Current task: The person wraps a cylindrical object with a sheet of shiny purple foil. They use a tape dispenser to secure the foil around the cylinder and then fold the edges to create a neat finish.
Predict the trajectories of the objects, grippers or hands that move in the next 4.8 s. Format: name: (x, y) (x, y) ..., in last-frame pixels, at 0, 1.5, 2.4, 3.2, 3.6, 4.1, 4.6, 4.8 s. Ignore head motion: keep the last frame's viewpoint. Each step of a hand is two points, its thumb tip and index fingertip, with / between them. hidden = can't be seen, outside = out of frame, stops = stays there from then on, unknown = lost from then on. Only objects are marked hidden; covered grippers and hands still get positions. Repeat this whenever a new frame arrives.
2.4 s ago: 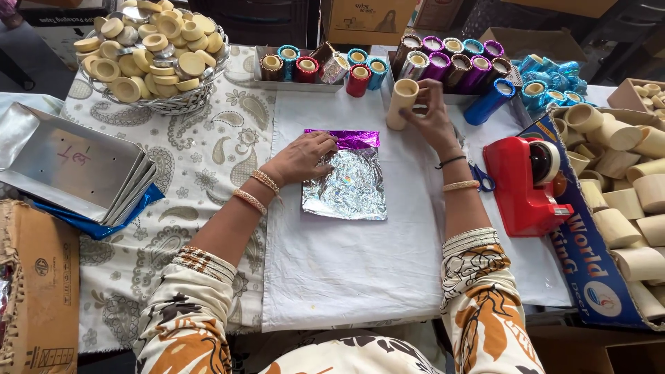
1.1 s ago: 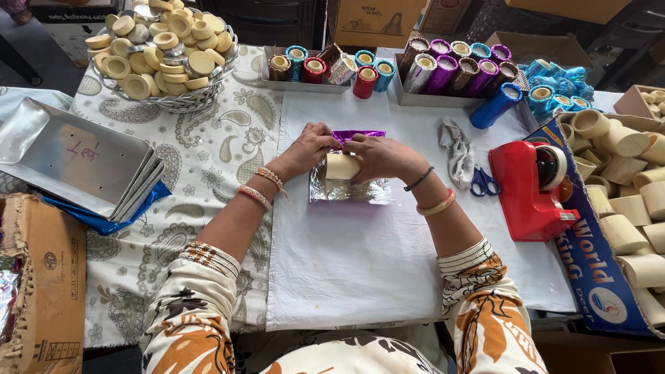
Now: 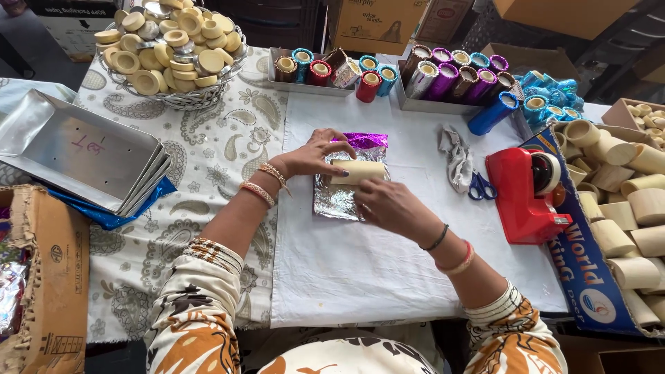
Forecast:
cream wooden cylinder: (357, 172) (357, 172) (356, 171) (358, 155) (357, 158) stops
left hand: (346, 179)/(353, 160) (343, 176)/(339, 147) (341, 177)/(351, 153) (330, 141)/(335, 138) (331, 142)/(337, 139) (327, 149)/(331, 145) (327, 149)/(336, 132) (324, 142)/(323, 138)
right hand: (357, 211)/(360, 199) (361, 139)/(358, 132) (372, 168)/(365, 157) (365, 155)/(361, 133) (365, 160)/(357, 141) (364, 163)/(365, 151) stops

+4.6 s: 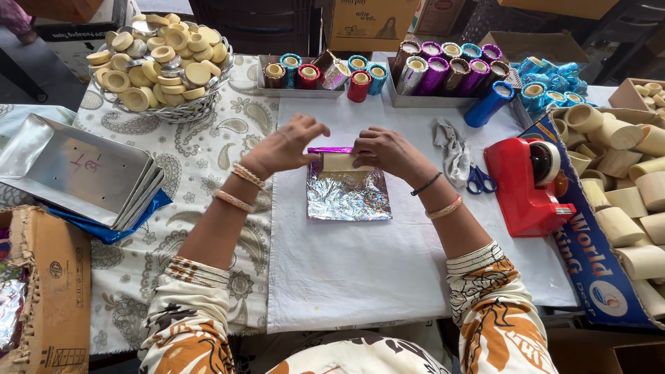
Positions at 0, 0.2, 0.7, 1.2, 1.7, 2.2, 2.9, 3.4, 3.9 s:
left hand: (316, 152)/(325, 135) (315, 146)/(313, 141) (335, 156)/(338, 146) (338, 166)/(336, 160) (340, 166)/(338, 160) (339, 166)/(339, 159) (333, 163)/(339, 157) stops
right hand: (353, 167)/(357, 153) (353, 167)/(358, 153) (354, 167)/(356, 154) (362, 169)/(364, 156) (386, 159)/(392, 146) (374, 166)/(367, 148) (490, 155)/(495, 154) (554, 192)/(561, 195) (555, 195)/(558, 194)

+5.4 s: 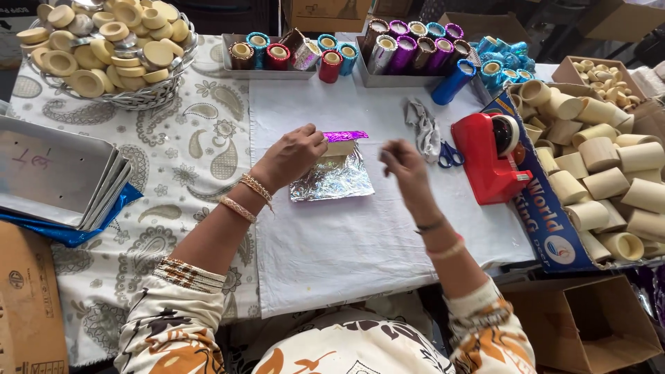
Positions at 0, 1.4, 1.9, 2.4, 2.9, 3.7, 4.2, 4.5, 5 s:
cream wooden cylinder: (337, 149) (337, 149) (335, 148) (325, 147) (322, 148) (337, 144) stops
piece of clear tape: (382, 152) (348, 142) hidden hidden hidden hidden hidden hidden hidden
piece of clear tape: hidden hidden hidden hidden hidden hidden (520, 152) (525, 165) (498, 206)
right hand: (385, 154)/(384, 152) (343, 148)/(355, 135) (338, 150)/(347, 134) (335, 154)/(333, 138) (335, 154)/(330, 138) (528, 158)/(532, 163) (525, 159)/(529, 157) (533, 169)/(539, 166) (501, 195)/(508, 192)

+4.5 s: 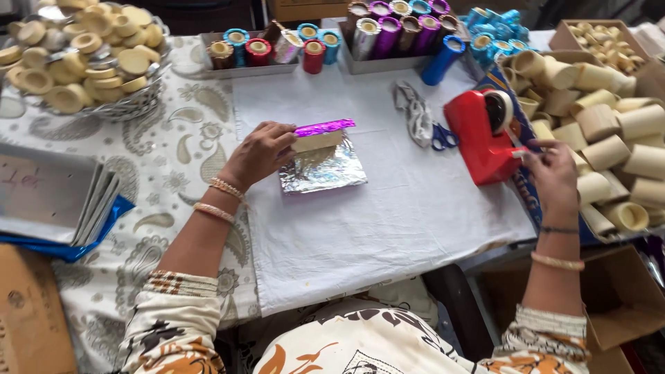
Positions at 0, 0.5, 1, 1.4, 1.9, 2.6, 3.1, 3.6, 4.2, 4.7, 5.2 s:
cream wooden cylinder: (317, 141) (317, 143) (310, 147) (305, 148) (305, 149) (314, 135) (317, 136) hidden hidden hidden hidden
purple and silver foil sheet: (322, 158) (319, 162) (316, 166) (315, 167) (314, 166) (321, 157) (317, 159) (308, 140) (311, 140) (311, 142) (319, 144)
piece of clear tape: (517, 146) (492, 190) (321, 133) (303, 138) hidden hidden hidden hidden hidden hidden hidden
left hand: (293, 155)/(294, 140) (294, 157)/(294, 143) (295, 157)/(295, 143) (294, 157)/(297, 142) (294, 156)/(296, 143) (298, 156)/(302, 133) (297, 157)/(304, 138) (310, 162)/(300, 140) (293, 139)/(285, 132) (285, 135)/(282, 123) (304, 146)/(306, 132)
right hand: (526, 150)/(532, 147) (495, 179)/(501, 176) (321, 138)/(323, 128) (301, 137)/(307, 133) (300, 139)/(311, 134) (337, 123)/(341, 109) (338, 198)/(327, 172) (325, 134)/(329, 128) (313, 121)/(313, 116) (314, 129)/(317, 117) (314, 131)/(317, 118)

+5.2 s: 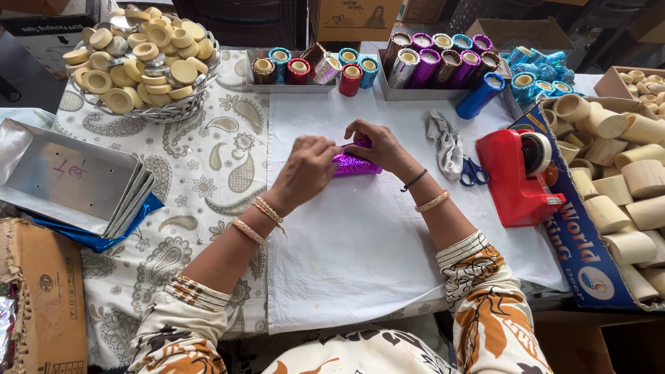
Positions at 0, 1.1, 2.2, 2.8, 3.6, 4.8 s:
purple and silver foil sheet: (348, 162) (340, 165) (331, 157) (343, 155) stops
left hand: (334, 163)/(337, 149) (330, 184)/(332, 158) (307, 157)/(301, 140) (333, 159)/(335, 154) (327, 157)/(340, 142) (337, 167)/(337, 155)
right hand: (345, 149)/(349, 136) (352, 182)/(350, 156) (346, 163)/(349, 150) (348, 158)/(350, 146) (358, 139)/(354, 133) (352, 179)/(345, 167)

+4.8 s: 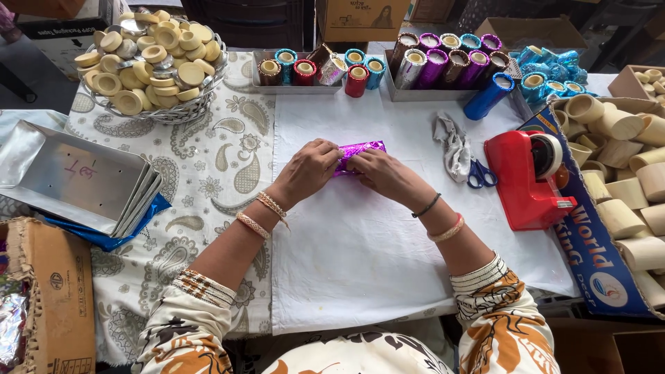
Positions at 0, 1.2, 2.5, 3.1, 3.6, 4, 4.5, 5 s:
left hand: (341, 168)/(341, 156) (347, 174)/(342, 156) (326, 158)/(345, 152) (325, 157)/(344, 150) stops
right hand: (357, 180)/(350, 168) (349, 159)/(350, 153) (346, 148)/(346, 140) (381, 149)/(385, 147) (518, 160)/(522, 162) (567, 191)/(570, 194) (558, 185)/(564, 185) (564, 185)/(566, 187)

